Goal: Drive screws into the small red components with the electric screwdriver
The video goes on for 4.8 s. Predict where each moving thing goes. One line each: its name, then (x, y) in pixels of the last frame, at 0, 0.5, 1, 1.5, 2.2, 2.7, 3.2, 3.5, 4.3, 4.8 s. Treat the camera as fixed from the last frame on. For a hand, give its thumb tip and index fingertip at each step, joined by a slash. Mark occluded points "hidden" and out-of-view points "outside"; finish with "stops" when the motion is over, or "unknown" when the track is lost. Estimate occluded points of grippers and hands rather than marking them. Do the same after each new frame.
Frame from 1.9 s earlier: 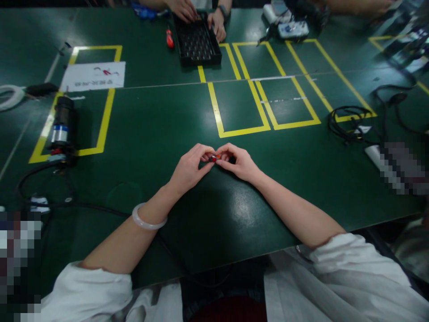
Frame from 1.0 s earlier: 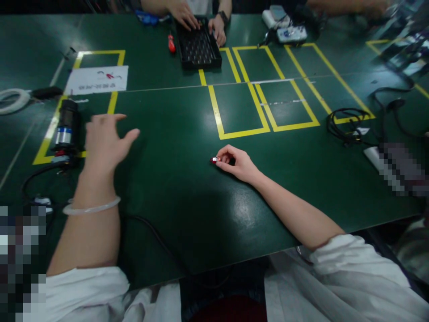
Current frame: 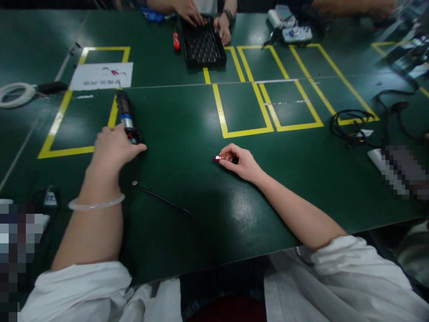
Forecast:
black and blue electric screwdriver: (131, 126) (213, 131) (219, 133) (219, 133) (218, 131) (143, 116) (89, 119) stops
small red component: (218, 158) (219, 156) (221, 158) (218, 158) (214, 158) (145, 140) (97, 140) (100, 139) (223, 159) (222, 159)

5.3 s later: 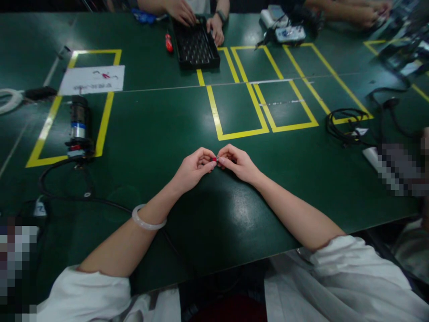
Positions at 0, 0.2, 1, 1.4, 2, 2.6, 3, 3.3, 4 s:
left hand: (219, 164)/(215, 160) (219, 165)/(214, 159) (217, 165)/(212, 158) (217, 165)/(212, 160) (214, 164)/(215, 160) (216, 163)/(215, 159) (190, 146)/(189, 142) (112, 136)/(77, 122) (118, 150)/(90, 146)

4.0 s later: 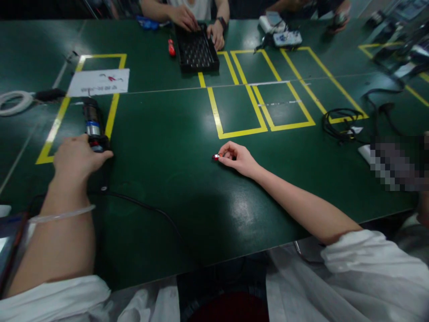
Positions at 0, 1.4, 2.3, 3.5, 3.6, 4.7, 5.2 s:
black and blue electric screwdriver: (93, 123) (216, 133) (216, 133) (91, 126) stops
small red component: (216, 157) (219, 158) (220, 158) (95, 148) (99, 148) (220, 161) (220, 159)
left hand: (123, 148)/(96, 144) (218, 169)/(210, 146) (219, 161)/(210, 140) (108, 147)/(85, 137) (112, 149)/(93, 143) (221, 159)/(224, 149) (220, 157)/(219, 162)
right hand: (217, 160)/(220, 156) (223, 161)/(222, 162) (226, 158)/(224, 157) (222, 161)/(219, 158) (222, 161)/(219, 158) (219, 167)/(219, 161) (221, 164)/(222, 159)

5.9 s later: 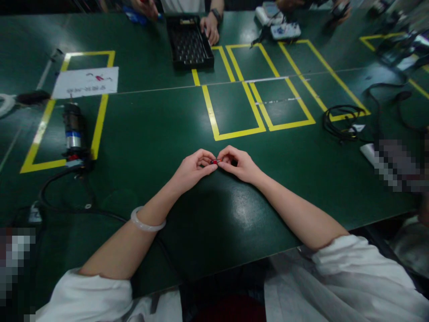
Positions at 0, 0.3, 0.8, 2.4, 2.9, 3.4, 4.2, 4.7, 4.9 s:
black and blue electric screwdriver: (73, 133) (73, 133) (73, 133) (73, 133) (81, 132) (86, 131) (202, 134) (212, 136) (212, 136)
left hand: (218, 168)/(214, 162) (217, 167)/(213, 162) (217, 168)/(212, 160) (146, 141)/(132, 129) unknown

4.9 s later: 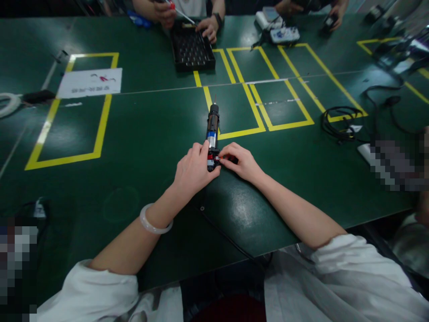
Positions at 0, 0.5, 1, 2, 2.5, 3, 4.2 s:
black and blue electric screwdriver: (212, 134) (213, 134) (210, 134) (80, 129) (79, 128) (83, 127) (83, 127)
small red component: (218, 158) (219, 159) (211, 158) (89, 149) (88, 149) (167, 139) (217, 161)
left hand: (217, 166)/(208, 143) (218, 165)/(208, 141) (212, 160)/(204, 138) (101, 147)/(80, 135) (100, 148)/(81, 147) (152, 139)/(153, 136) (218, 162)/(216, 164)

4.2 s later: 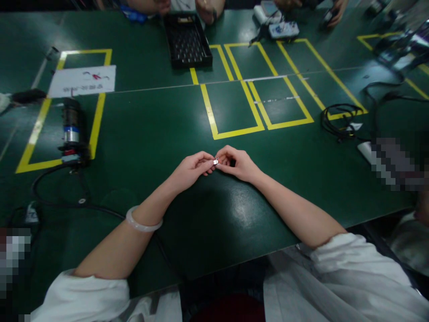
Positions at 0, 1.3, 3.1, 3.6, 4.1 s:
black and blue electric screwdriver: (71, 128) (71, 128) (71, 128) (95, 124) (108, 122)

